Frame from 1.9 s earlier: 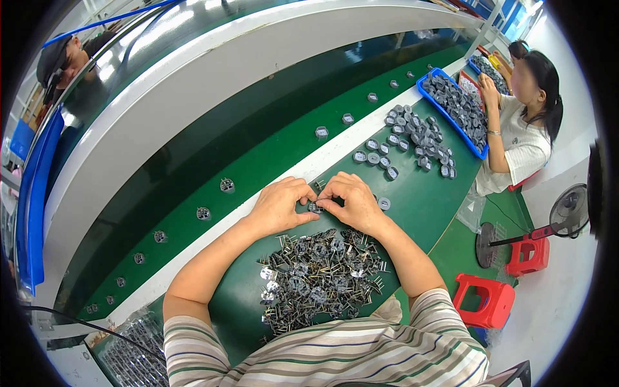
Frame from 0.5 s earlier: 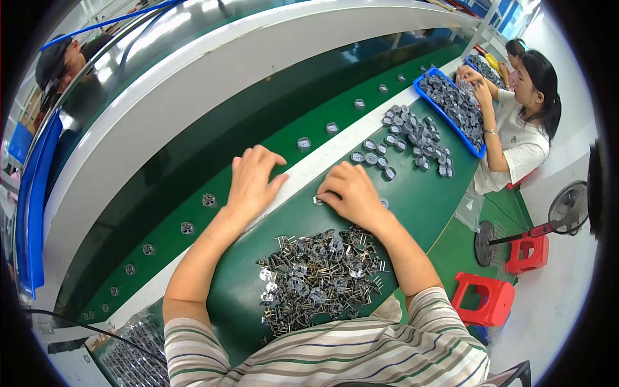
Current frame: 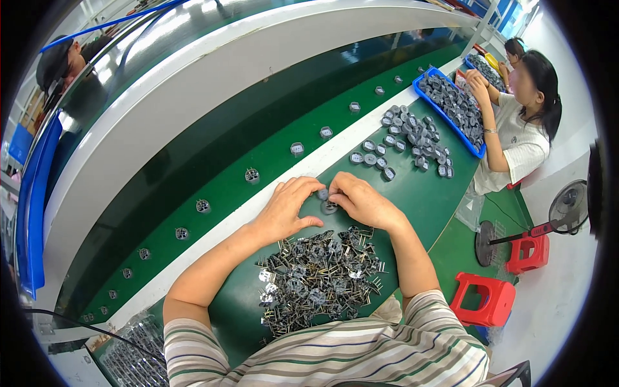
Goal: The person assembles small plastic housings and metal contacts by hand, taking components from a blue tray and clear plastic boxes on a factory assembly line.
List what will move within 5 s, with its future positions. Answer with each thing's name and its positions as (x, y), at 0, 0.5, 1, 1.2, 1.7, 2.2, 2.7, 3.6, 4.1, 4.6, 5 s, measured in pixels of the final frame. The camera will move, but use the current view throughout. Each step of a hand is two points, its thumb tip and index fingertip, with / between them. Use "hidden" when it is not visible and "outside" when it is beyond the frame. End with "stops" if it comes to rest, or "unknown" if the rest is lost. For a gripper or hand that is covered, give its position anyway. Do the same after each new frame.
grey round plastic housing: (323, 193) (331, 223) (331, 223) (313, 192) (312, 201) (311, 203) (254, 156) (224, 175) stops
grey round plastic housing: (297, 149) (297, 149) (297, 149) (297, 149) (297, 149) (297, 149) (297, 149) (289, 185) (307, 203) (310, 207) (304, 200)
grey round plastic housing: (329, 207) (279, 224) stops
metal pronged contact: (321, 201) (324, 201) (323, 205) (323, 204) (316, 202) (312, 203) (254, 155) (223, 173) stops
metal pronged contact: hidden hidden hidden hidden hidden hidden (315, 232) (318, 221) (332, 197) (333, 208) (335, 191)
left hand: (321, 218)/(322, 192) (316, 223)/(312, 207) (303, 194)/(299, 178) (312, 214)/(310, 185) (312, 213)/(312, 194) (315, 213)/(312, 198) (261, 166)/(253, 157) (289, 194)/(287, 180) (308, 213)/(305, 197) (312, 215)/(310, 201) (311, 208)/(306, 192)
right hand: (336, 197)/(338, 192) (327, 195)/(329, 192) (325, 198)/(326, 196) (324, 199)/(326, 198) (322, 199)/(326, 194) (320, 200)/(327, 197) (325, 235)/(322, 223) (325, 215)/(324, 212) (339, 197)/(345, 194) (340, 197)/(338, 187) (337, 189)/(341, 184)

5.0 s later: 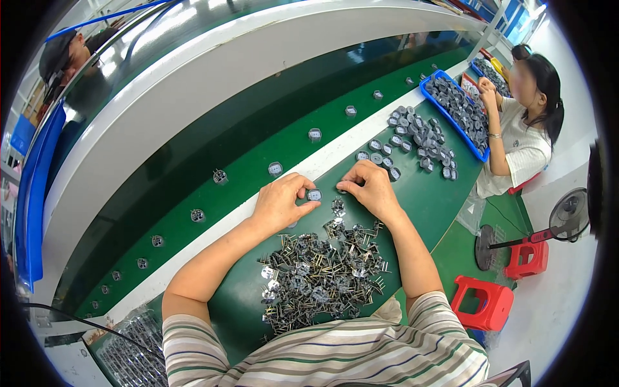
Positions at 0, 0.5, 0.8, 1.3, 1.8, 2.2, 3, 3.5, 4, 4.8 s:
grey round plastic housing: (313, 195) (309, 196) (300, 184) (245, 156) (213, 187) stops
grey round plastic housing: (275, 168) (275, 168) (275, 168) (275, 168) (289, 178) (310, 195) (278, 174) (258, 178) (236, 182) (236, 182)
grey round plastic housing: (314, 134) (314, 134) (314, 134) (314, 134) (314, 134) (314, 134) (314, 134) (314, 134) (313, 197) (317, 198)
metal pronged contact: (340, 189) (314, 196) (306, 182) (245, 155) (211, 180) stops
metal pronged contact: (338, 206) (338, 206) (338, 206) (336, 198) (335, 187) (321, 195) (281, 173) (261, 176) (235, 180) (235, 180)
metal pronged contact: hidden hidden hidden hidden hidden hidden (337, 212) (328, 196) stops
left hand: (316, 205)/(311, 189) (317, 207)/(313, 192) (307, 194)/(302, 180) (254, 170)/(248, 152) (290, 186)/(294, 173) (314, 206)/(307, 188) (285, 184)/(280, 170) (272, 170)/(267, 150) (312, 207)/(311, 191) (312, 209)/(308, 193)
right hand: (342, 187)/(347, 182) (322, 194)/(324, 189) (334, 193)/(333, 186) (343, 199)/(342, 196) (341, 190)/(349, 185) (324, 192)/(329, 188) (336, 207)/(331, 196) (335, 197)/(336, 193) (333, 197)/(332, 192) (326, 191)/(330, 187)

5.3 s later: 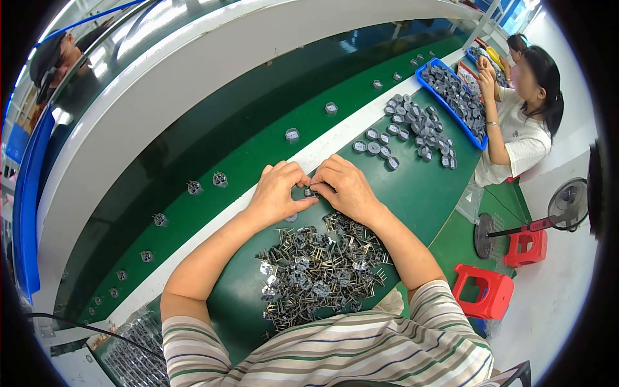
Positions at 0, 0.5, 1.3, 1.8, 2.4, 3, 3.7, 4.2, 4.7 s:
grey round plastic housing: (309, 192) (273, 152) (245, 167) stops
grey round plastic housing: (292, 134) (292, 134) (302, 178) (313, 188) (302, 177) (255, 164) stops
grey round plastic housing: (291, 217) (291, 217) (291, 217) (291, 217) (291, 217) (293, 217) (315, 222) (308, 201) (302, 194)
metal pronged contact: (311, 192) (269, 151) (245, 166) stops
metal pronged contact: hidden hidden (335, 178) (318, 188) (305, 176) (255, 163) stops
metal pronged contact: hidden hidden hidden hidden hidden (325, 225) (336, 172) (334, 179) (334, 179)
left hand: (313, 202)/(305, 186) (265, 163)/(259, 152) (296, 184)/(298, 160) (313, 200)/(307, 182) (305, 190)/(298, 173) (278, 226)/(297, 212) (295, 233)/(318, 214) (306, 214)/(310, 197) (308, 202)/(308, 193)
right hand: (315, 189)/(318, 182) (322, 224)/(320, 213) (324, 185)/(323, 177) (320, 186)/(323, 181) (328, 199)/(332, 185) (327, 230)/(321, 222) (335, 186)/(335, 179) (318, 215)/(327, 200) (331, 230)/(332, 217)

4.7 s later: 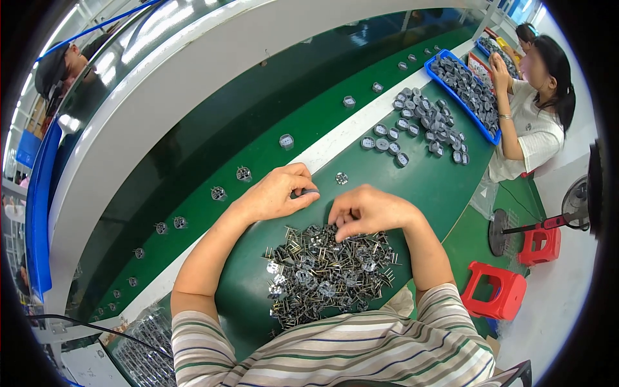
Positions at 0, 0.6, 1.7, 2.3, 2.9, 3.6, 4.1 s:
grey round plastic housing: (309, 193) (311, 188) (318, 196) (315, 196) (270, 150) (232, 177) (232, 177)
grey round plastic housing: (286, 141) (286, 141) (286, 141) (286, 141) (289, 160) (293, 183) (312, 189)
metal pronged contact: (341, 178) (337, 177) (324, 195) (316, 194) (271, 149) (231, 176) (231, 176)
metal pronged contact: hidden hidden hidden hidden (330, 228) (340, 190) (336, 193)
left hand: (315, 200)/(316, 191) (319, 199)/(318, 177) (326, 208)/(316, 187) (327, 207)/(313, 189) (281, 158)/(272, 148) (301, 187)/(299, 172) (320, 203)/(316, 176)
right hand: (338, 229)/(339, 216) (343, 184)/(342, 175) (330, 189)/(336, 184) (326, 191)/(333, 188) (335, 234)/(326, 222) (343, 184)/(344, 180) (339, 189)/(344, 184)

